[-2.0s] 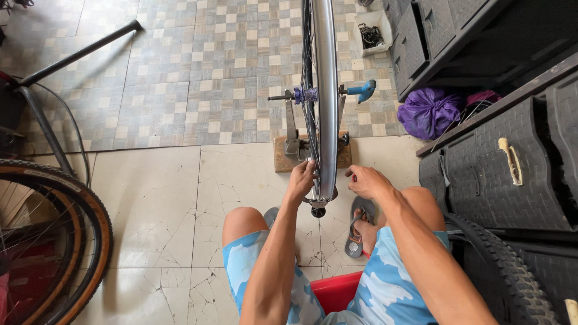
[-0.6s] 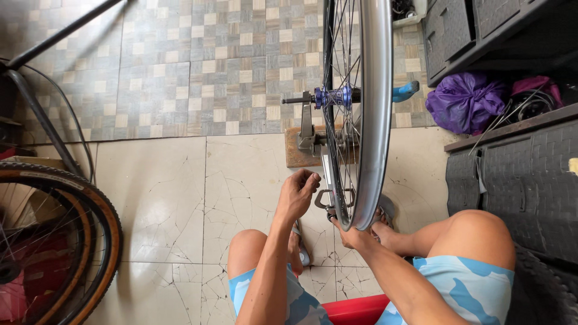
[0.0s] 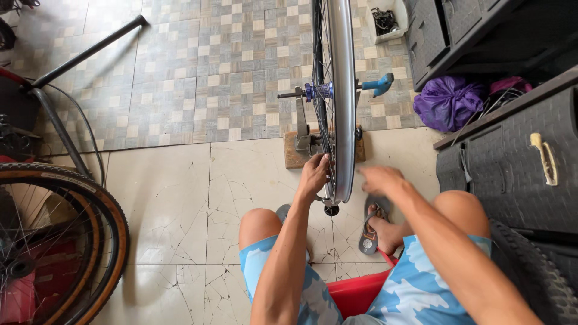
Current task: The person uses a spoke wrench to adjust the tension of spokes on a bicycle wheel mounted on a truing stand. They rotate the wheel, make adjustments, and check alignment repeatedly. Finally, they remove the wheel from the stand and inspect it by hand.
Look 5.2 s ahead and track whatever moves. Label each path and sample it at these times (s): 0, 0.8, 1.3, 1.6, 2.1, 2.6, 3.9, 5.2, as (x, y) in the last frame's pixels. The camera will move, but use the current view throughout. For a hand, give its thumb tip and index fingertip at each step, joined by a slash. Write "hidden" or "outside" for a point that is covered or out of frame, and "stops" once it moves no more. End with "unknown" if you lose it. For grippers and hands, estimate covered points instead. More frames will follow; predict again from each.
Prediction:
small red spoke wrench: hidden (376, 172) (366, 168) stops
left hand: (326, 156)/(329, 156) (319, 118)/(318, 110) (319, 163)/(317, 159) (319, 167)/(316, 167) (308, 127)/(317, 132) (328, 148)/(330, 160) (307, 142)/(311, 146) (315, 156)/(316, 162)
right hand: (368, 187)/(362, 176) (371, 177)/(370, 163) (359, 170)/(356, 162) (360, 168)/(358, 160) (357, 169)/(356, 163) stops

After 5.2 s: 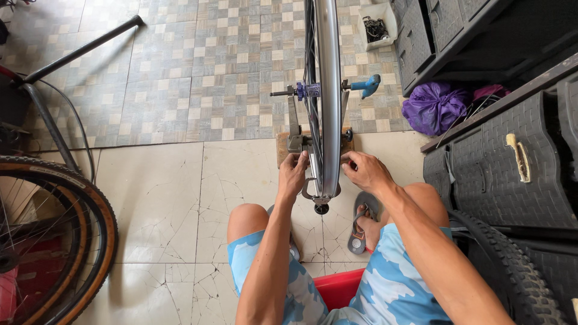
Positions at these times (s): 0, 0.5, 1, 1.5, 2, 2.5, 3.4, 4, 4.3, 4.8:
bicycle wheel with purple hub: (323, 90) (323, 91) (323, 91) (324, 91) (315, 90) (308, 92) (307, 94) (308, 93) (307, 94) (316, 94)
small red spoke wrench: (352, 165) (352, 166) (350, 165) (351, 166) (348, 149) (331, 173) (331, 169) (329, 170) (329, 171) (336, 174)
left hand: (305, 152)/(306, 158) (318, 132)/(309, 137) (316, 151)/(313, 146) (314, 157)/(315, 150) (318, 158)/(319, 158) (326, 165)/(322, 166) (326, 172)/(325, 175) (331, 171)/(322, 175) (331, 172)/(319, 177) (329, 168)/(323, 168)
right hand: (344, 166)/(344, 160) (343, 167)/(343, 161) (342, 167)/(343, 159) (343, 167)/(344, 160) (352, 151)/(350, 140) (331, 176)/(333, 176) stops

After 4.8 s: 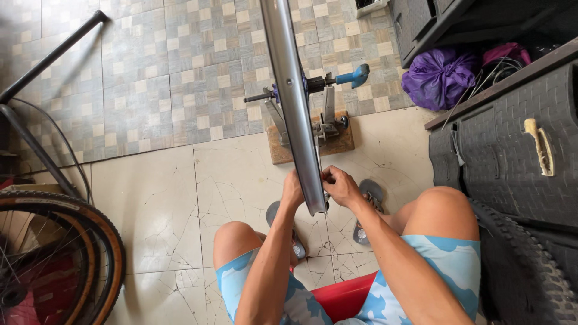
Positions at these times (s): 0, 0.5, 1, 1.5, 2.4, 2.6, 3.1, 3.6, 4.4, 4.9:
bicycle wheel with purple hub: (293, 90) (303, 90) (302, 89) (300, 90) (310, 86) (306, 88) (303, 87) (300, 90) (301, 89) (287, 92)
small red spoke wrench: (326, 177) hidden hidden hidden hidden (340, 168) (337, 174) (339, 175) (336, 175) (322, 178)
left hand: (317, 172)/(312, 172) (305, 169)/(306, 169) (312, 177)/(313, 176) (314, 177)/(315, 179) (317, 175)/(318, 173) (315, 174)/(315, 175) (312, 171)/(310, 171) (312, 176)/(312, 178) (312, 174)/(310, 173) (310, 179)/(309, 181)
right hand: (318, 181)/(322, 180) (311, 183)/(317, 176) (319, 181)/(324, 176) (317, 178)/(320, 177) (333, 165)/(333, 164) (329, 168)/(333, 168) (325, 176)/(328, 171) (326, 176)/(329, 174) (323, 178)/(329, 178) (321, 181)/(325, 182)

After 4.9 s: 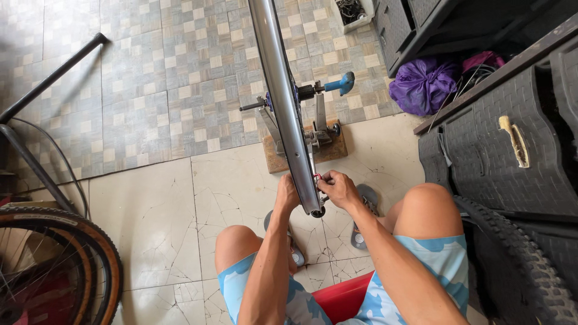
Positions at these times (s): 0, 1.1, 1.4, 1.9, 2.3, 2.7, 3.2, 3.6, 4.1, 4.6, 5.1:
bicycle wheel with purple hub: (284, 97) (290, 96) (287, 97) (295, 96) (297, 93) (294, 95) (293, 97) (289, 97) (288, 98) (271, 98) (270, 95)
small red spoke wrench: (319, 179) (322, 183) (323, 182) (328, 181) (332, 169) (329, 166) (328, 168) (327, 169) (324, 170) (317, 174) (318, 176)
left hand: (307, 180)/(307, 182) (312, 185)/(313, 182) (313, 181)/(313, 177) (306, 178)/(304, 179) (303, 165)/(301, 161) (309, 169)/(310, 168) (308, 170)/(309, 167) (304, 164)/(300, 162) (304, 164)/(303, 159) (285, 169)/(287, 172) (309, 173)/(308, 170)
right hand: (319, 182)/(322, 183) (310, 189)/(318, 180) (312, 188)/(314, 177) (315, 188)/(314, 177) (320, 173)/(325, 168) (323, 170)/(328, 166) (323, 172)/(329, 169) (323, 174)/(328, 170) (322, 176)/(325, 172) (317, 178)/(321, 176) (316, 180)/(318, 179)

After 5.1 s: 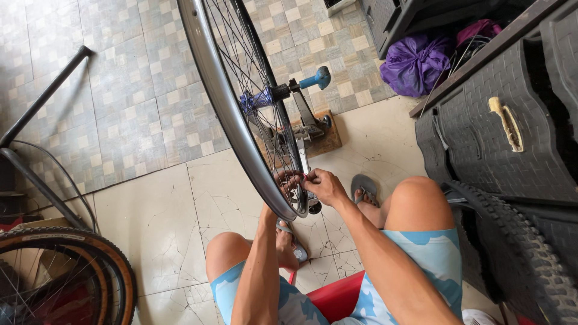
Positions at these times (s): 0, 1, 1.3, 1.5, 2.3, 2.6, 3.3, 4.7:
bicycle wheel with purple hub: (249, 101) (252, 102) (255, 102) (259, 103) (282, 96) (279, 97) (279, 100) (285, 94)
left hand: (297, 177)/(297, 173) (304, 180)/(291, 188) (302, 179)/(296, 181) (299, 181)/(292, 180) (287, 169)/(289, 168) (293, 173)/(288, 166) (293, 174)/(289, 168) (298, 166)/(290, 156)
right hand: (304, 183)/(307, 182) (303, 188)/(299, 186) (304, 189)/(300, 186) (301, 189)/(306, 187) (303, 191)/(309, 184) (303, 186)/(306, 182) (302, 192)/(306, 190) (306, 171)/(310, 164)

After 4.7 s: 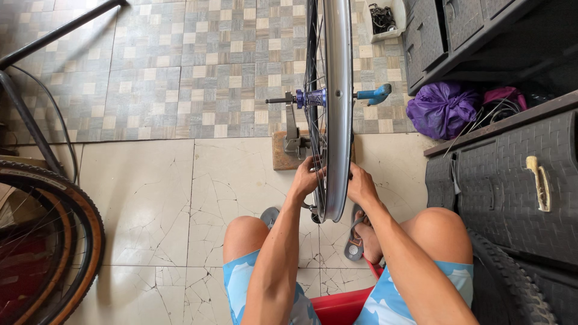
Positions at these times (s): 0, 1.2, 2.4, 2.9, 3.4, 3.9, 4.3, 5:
bicycle wheel with purple hub: (330, 97) (320, 93) (323, 113) (323, 104) stops
small red spoke wrench: hidden (352, 195) (364, 206) (363, 208) (361, 208) (360, 208) (362, 203) (364, 194)
left hand: (327, 167)/(319, 157) (325, 174)/(331, 175) (272, 146)/(286, 134) (316, 233)/(310, 229) (315, 238)/(310, 234) (314, 237)/(310, 232) (315, 236)/(310, 232) (313, 229)/(308, 224)
right hand: (338, 174)/(342, 168) (354, 201)/(355, 192) (366, 214)/(367, 204) stops

